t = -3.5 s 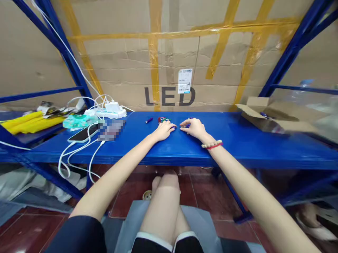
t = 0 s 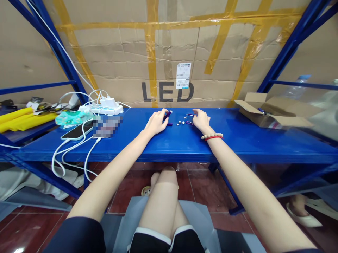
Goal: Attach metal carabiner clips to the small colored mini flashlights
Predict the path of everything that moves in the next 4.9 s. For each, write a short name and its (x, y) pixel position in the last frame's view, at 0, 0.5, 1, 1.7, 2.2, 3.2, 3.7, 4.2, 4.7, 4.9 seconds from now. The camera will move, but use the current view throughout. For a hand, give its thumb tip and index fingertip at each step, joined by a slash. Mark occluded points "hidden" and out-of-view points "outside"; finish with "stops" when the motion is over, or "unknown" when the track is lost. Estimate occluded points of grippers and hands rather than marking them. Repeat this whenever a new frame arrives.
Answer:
left hand: (167, 118)/(168, 114) (168, 119)/(169, 116) (171, 120)/(171, 117) (171, 121)/(171, 118) (171, 121)/(171, 119) (171, 118)/(170, 118) (173, 119)/(171, 122) (173, 119)/(171, 123) (173, 120)/(171, 122) (172, 119)/(171, 120)
right hand: (197, 116)/(192, 110) (183, 119)/(180, 118) (187, 118)/(183, 115) (186, 120)/(186, 121) (186, 120)/(185, 121) (179, 116)/(178, 117) (174, 117)/(174, 117) (173, 117)/(173, 118) stops

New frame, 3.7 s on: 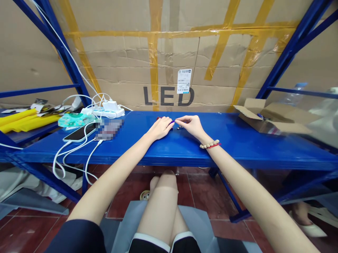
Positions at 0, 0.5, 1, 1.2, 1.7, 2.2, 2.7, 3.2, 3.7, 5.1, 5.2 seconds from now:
right hand: (175, 121)/(175, 121) (174, 121)/(174, 122) (173, 121)/(174, 123) (173, 123)/(173, 123) (172, 124)/(173, 123) (189, 122)/(188, 118) (186, 124)/(183, 119) (186, 124)/(186, 121) (185, 124)/(187, 125) stops

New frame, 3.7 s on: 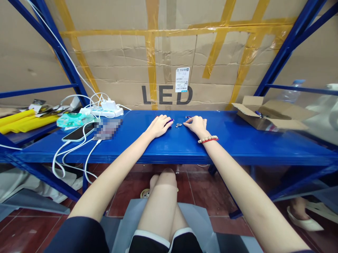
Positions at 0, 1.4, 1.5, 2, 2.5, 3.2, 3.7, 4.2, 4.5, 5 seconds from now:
right hand: (184, 123)/(185, 124) (183, 124)/(185, 125) (182, 122)/(183, 124) (174, 120)/(174, 121) (172, 122)/(172, 122) (184, 122)/(185, 119) (183, 122)/(183, 116) (183, 121)/(181, 118) (183, 120)/(184, 123) (183, 121)/(185, 123)

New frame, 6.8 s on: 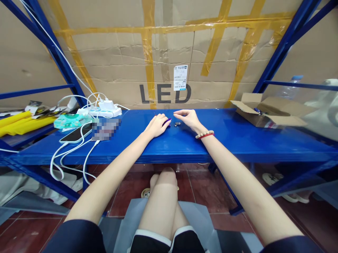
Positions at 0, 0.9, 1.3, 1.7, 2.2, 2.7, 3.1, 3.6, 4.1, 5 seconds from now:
small metal flashlight end cap: (175, 126) (175, 126) (175, 125) (172, 116) (172, 117) (172, 116) (171, 117) (174, 122) stops
left hand: (170, 120)/(169, 123) (169, 118)/(168, 122) (168, 118)/(169, 120) (170, 120)/(169, 121) (169, 119)/(169, 120) (169, 119)/(169, 119) (169, 119)/(169, 119) (170, 122)/(171, 122) (169, 123)/(171, 122) (170, 122)/(176, 116)
right hand: (173, 115)/(173, 113) (174, 113)/(174, 116) (175, 123)/(176, 123) (173, 115)/(173, 115) (173, 117)/(172, 116) (173, 116)/(172, 116) (172, 117)/(172, 117) (173, 123)/(174, 123) stops

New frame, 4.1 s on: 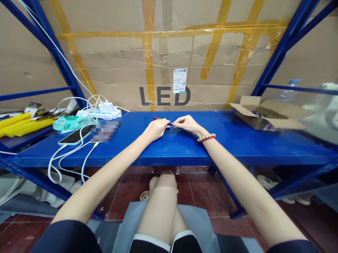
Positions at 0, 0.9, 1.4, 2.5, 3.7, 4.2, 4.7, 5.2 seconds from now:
left hand: (169, 125)/(170, 125) (169, 125)/(175, 119) (166, 125)/(173, 122) (168, 123)/(171, 124) (170, 127)/(171, 127) (170, 127)/(171, 126) (169, 127)/(170, 126) (170, 126)/(174, 120)
right hand: (172, 125)/(173, 127) (173, 124)/(176, 127) (172, 125)/(175, 128) (169, 123)/(170, 120) (171, 127)/(173, 125) stops

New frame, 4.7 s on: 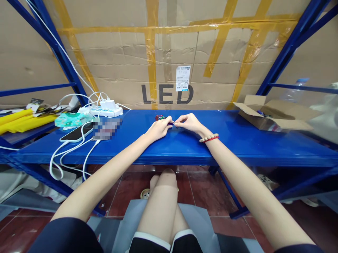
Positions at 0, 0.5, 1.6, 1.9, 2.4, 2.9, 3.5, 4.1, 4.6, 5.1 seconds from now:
small metal flashlight end cap: (174, 124) (174, 123) hidden hidden (172, 120) (172, 121) (172, 121) (171, 120) (173, 117) (176, 115)
left hand: (171, 126)/(172, 125) (172, 125)/(176, 119) (172, 125)/(177, 120) (171, 125)/(176, 125) (171, 122)/(172, 125) (172, 123)/(173, 125) (171, 122)/(173, 124) (172, 122)/(173, 123) (172, 121)/(174, 121) (173, 121)/(174, 119)
right hand: (174, 125)/(174, 125) (173, 124)/(174, 125) (172, 125)/(176, 126) (170, 125)/(176, 127) (172, 121)/(172, 119) (172, 123)/(173, 121) (171, 122)/(173, 120) (171, 121)/(171, 120) (172, 118)/(174, 117) (174, 115)/(175, 115)

